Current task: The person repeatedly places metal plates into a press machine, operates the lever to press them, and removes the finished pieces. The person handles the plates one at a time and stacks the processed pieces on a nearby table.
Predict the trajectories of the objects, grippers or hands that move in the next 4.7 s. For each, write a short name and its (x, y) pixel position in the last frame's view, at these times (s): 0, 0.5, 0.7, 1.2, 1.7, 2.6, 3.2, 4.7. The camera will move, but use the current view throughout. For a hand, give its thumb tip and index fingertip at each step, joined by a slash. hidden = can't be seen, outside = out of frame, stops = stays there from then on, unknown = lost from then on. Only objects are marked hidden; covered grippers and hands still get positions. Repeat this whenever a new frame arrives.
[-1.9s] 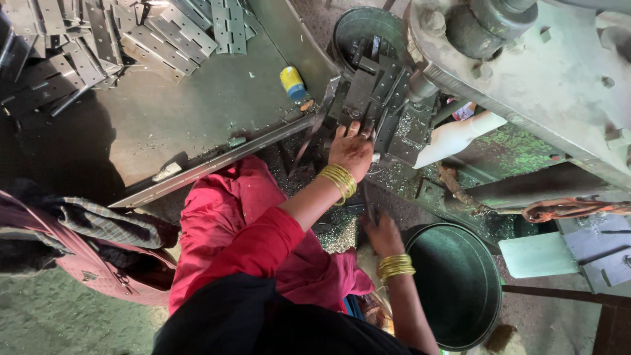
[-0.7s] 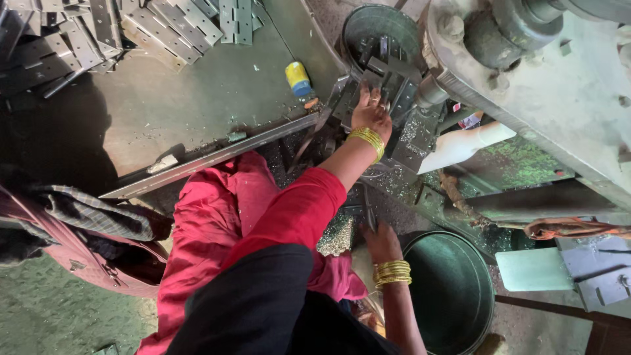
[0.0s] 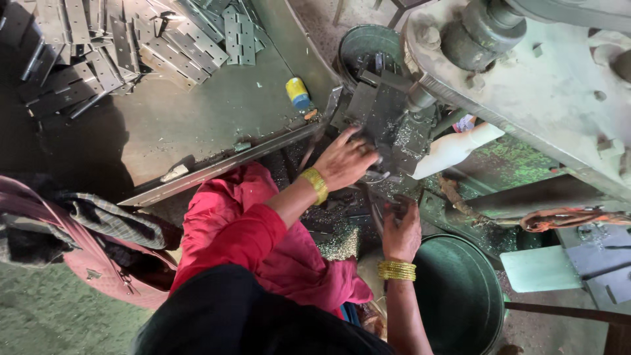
metal press lever: (376, 213) (370, 201) (367, 212) (367, 215) (357, 216) (361, 225) (386, 213) (371, 210)
steel hinge plate: (381, 143) (368, 128) (371, 129) (375, 127) (379, 108) (380, 92) hidden hidden
steel hinge plate: (240, 37) (240, 37) (240, 37) (240, 37) (240, 37) (240, 37) (240, 32) (386, 98)
left hand: (366, 163)/(373, 156) (360, 156)/(363, 142) (363, 153)/(365, 141) (360, 153)/(366, 131) (365, 135)/(361, 124) (374, 127)/(373, 116) (253, 54)/(247, 50) (370, 142)/(365, 135)
right hand: (388, 209)/(397, 198) (367, 210)/(381, 201) (362, 220)/(377, 212) (354, 230)/(364, 234) (354, 227)/(365, 231) (351, 239)/(361, 243) (420, 192)/(433, 188) (359, 221)/(372, 216)

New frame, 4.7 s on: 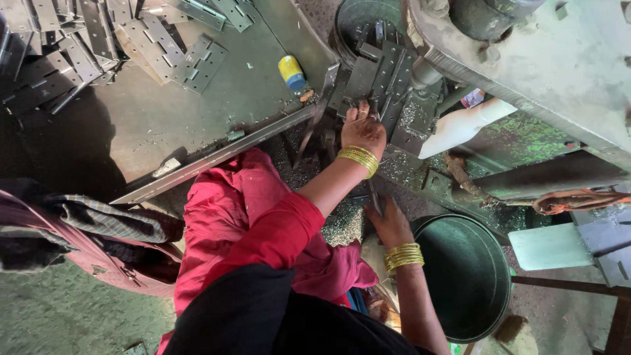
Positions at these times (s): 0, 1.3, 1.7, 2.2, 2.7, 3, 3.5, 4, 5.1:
metal press lever: (375, 198) (361, 209) (368, 199) (376, 200) (361, 206) (370, 206) (366, 206) (361, 215) (372, 195)
steel hinge plate: (390, 81) (381, 83) (374, 109) (383, 122) (368, 108) (365, 110) (376, 93) (378, 85) hidden
left hand: (373, 126)/(368, 119) (374, 113)/(374, 97) (362, 138)/(366, 113) (391, 136)/(394, 125) (368, 137)/(364, 130) (365, 136)/(364, 128) (367, 117)/(370, 96) (378, 106)/(375, 89) (202, 85)/(195, 82)
right hand: (362, 210)/(376, 205) (357, 222)/(367, 225) (377, 206)/(391, 190) (375, 200)/(388, 192) (355, 219)/(364, 218) (360, 220)/(369, 223) (356, 219)/(367, 222) (355, 222)/(364, 224) (378, 206)/(388, 202)

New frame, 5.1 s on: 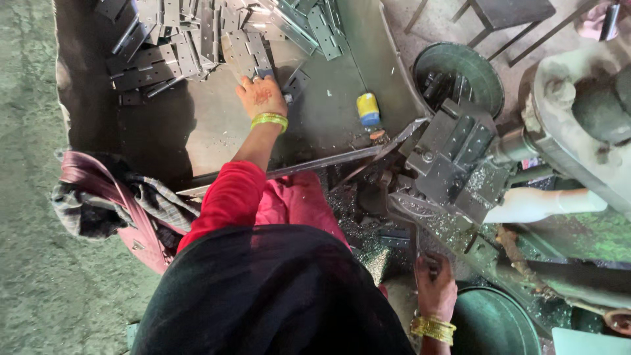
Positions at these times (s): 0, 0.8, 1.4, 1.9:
metal press lever: (415, 245) (415, 245) (400, 244) (393, 246)
steel hinge plate: (293, 85) (480, 153) (478, 133) (451, 162)
left hand: (273, 91)/(266, 86) (424, 193)/(434, 178) (426, 179)/(421, 176) (423, 172)/(421, 161)
right hand: (420, 259)/(430, 256) (407, 252)/(423, 243) (392, 256)/(399, 260) (383, 255)/(392, 263)

